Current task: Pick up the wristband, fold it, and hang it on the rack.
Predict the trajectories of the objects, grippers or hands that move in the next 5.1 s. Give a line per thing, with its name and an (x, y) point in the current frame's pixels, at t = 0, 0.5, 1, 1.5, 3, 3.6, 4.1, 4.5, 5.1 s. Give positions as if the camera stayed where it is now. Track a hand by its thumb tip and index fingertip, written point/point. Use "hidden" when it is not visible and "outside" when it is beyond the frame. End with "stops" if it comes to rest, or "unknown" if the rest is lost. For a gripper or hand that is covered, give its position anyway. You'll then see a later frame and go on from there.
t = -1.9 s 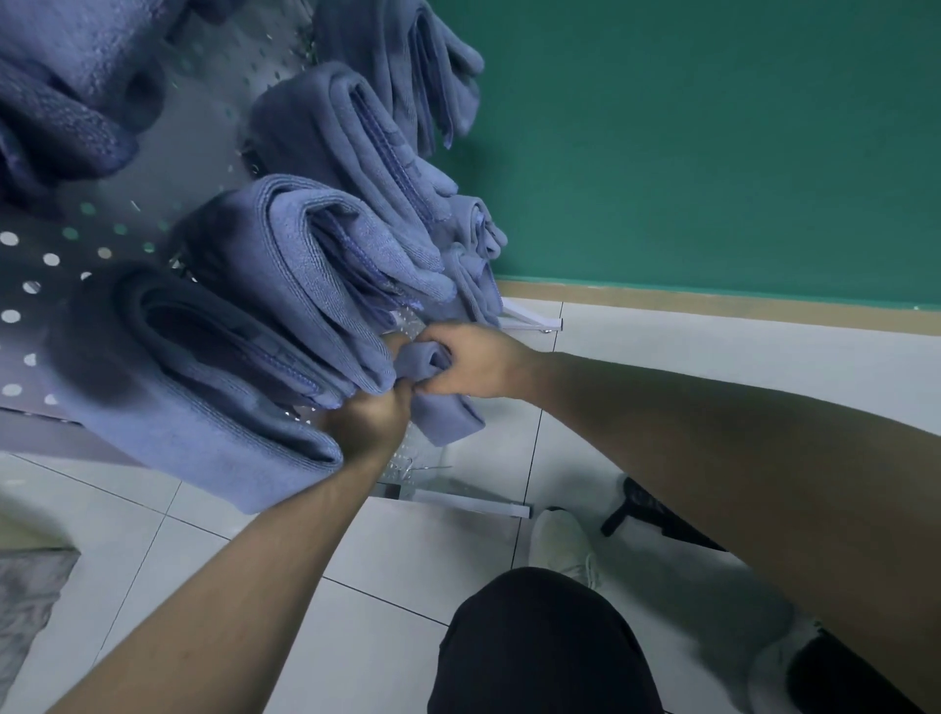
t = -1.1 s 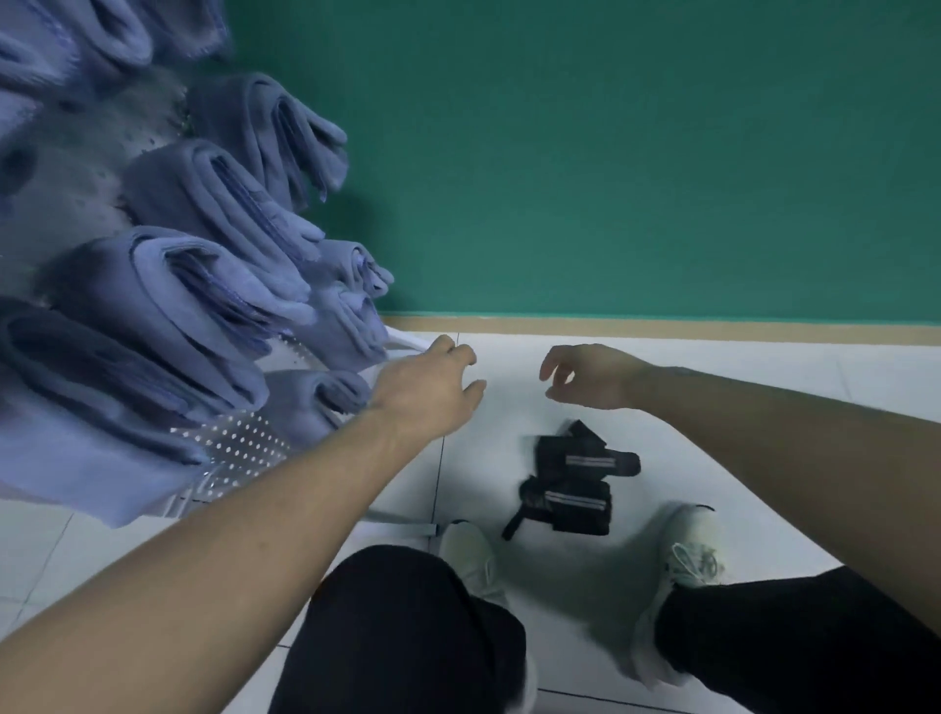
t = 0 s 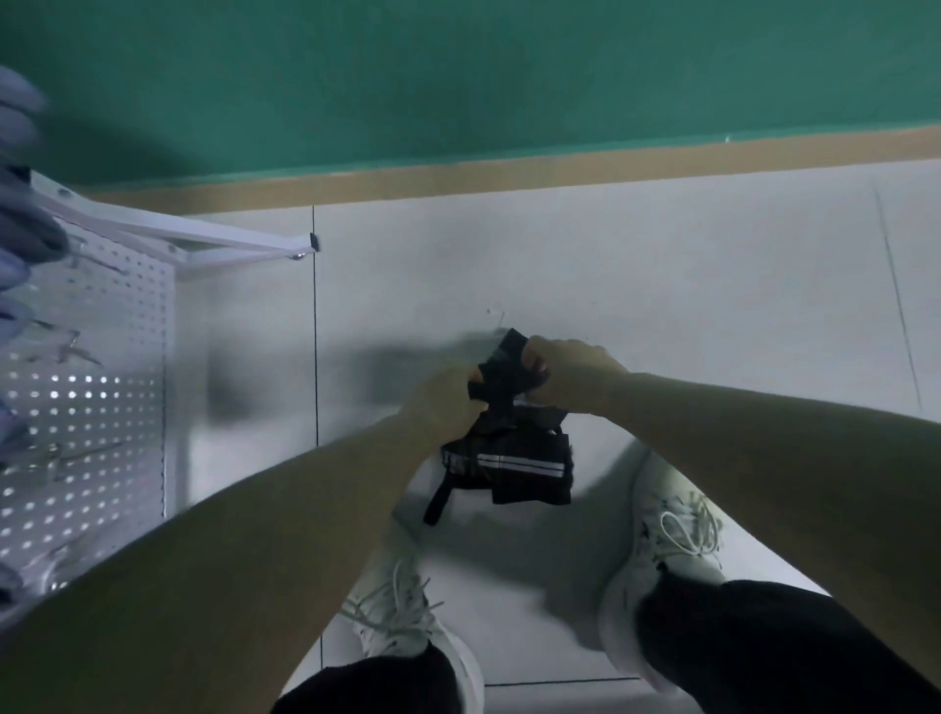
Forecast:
black wristband with grey stripes: (510, 375) (510, 288) hidden hidden hidden (228, 456) (214, 568) (21, 654) outside
left hand: (481, 404)/(478, 398) (532, 233)/(501, 248) unknown
right hand: (524, 395)/(525, 373) (492, 291)/(508, 298) unknown

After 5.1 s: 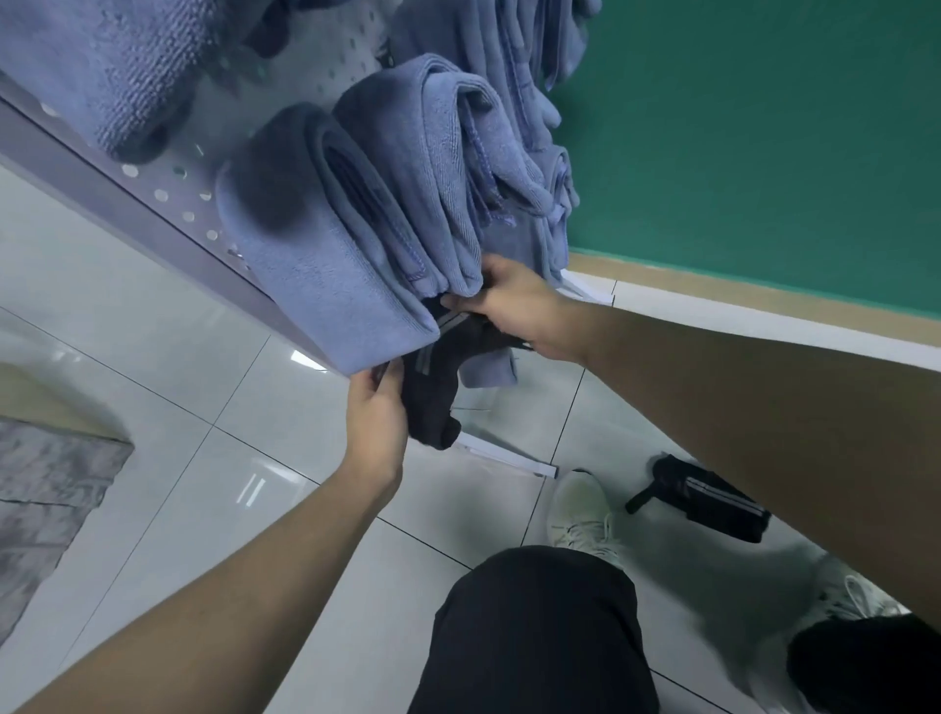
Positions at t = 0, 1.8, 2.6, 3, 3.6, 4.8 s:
black wristband with grey stripes: (441, 361) (422, 378) stops
black wristband with grey stripes: (712, 499) (712, 499) (720, 496) (725, 478) (841, 348) outside
left hand: (399, 356)/(416, 343) (602, 354)/(588, 348) unknown
right hand: (444, 299)/(445, 278) (639, 389)/(637, 336) (749, 492)/(748, 465) (761, 473)/(757, 469) (857, 291)/(866, 293) outside/(931, 286)

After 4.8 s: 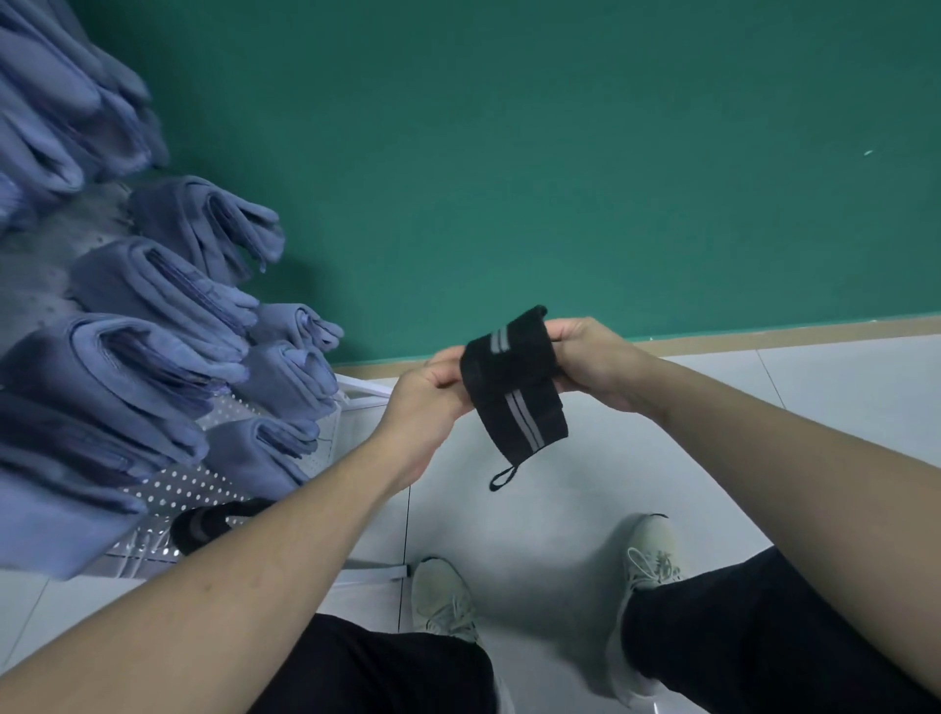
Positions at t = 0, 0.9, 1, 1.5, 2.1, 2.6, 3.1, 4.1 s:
black wristband with grey stripes: (515, 386) (462, 386) (451, 386) (427, 385) (413, 390) (398, 375) (430, 411) (358, 525)
left hand: (493, 386)/(507, 367) (453, 394)/(451, 349) (444, 393)/(438, 353) (439, 410)/(422, 339) (414, 399)/(355, 343) (396, 373)/(377, 333) (400, 431)/(391, 404) (342, 538)/(346, 535)
right hand: (521, 358)/(504, 358) (486, 410)/(477, 397) (484, 404)/(484, 395) (458, 346)/(460, 369) (457, 397)/(451, 379) (438, 395)/(447, 376) (440, 405)/(442, 412) (362, 499)/(359, 500)

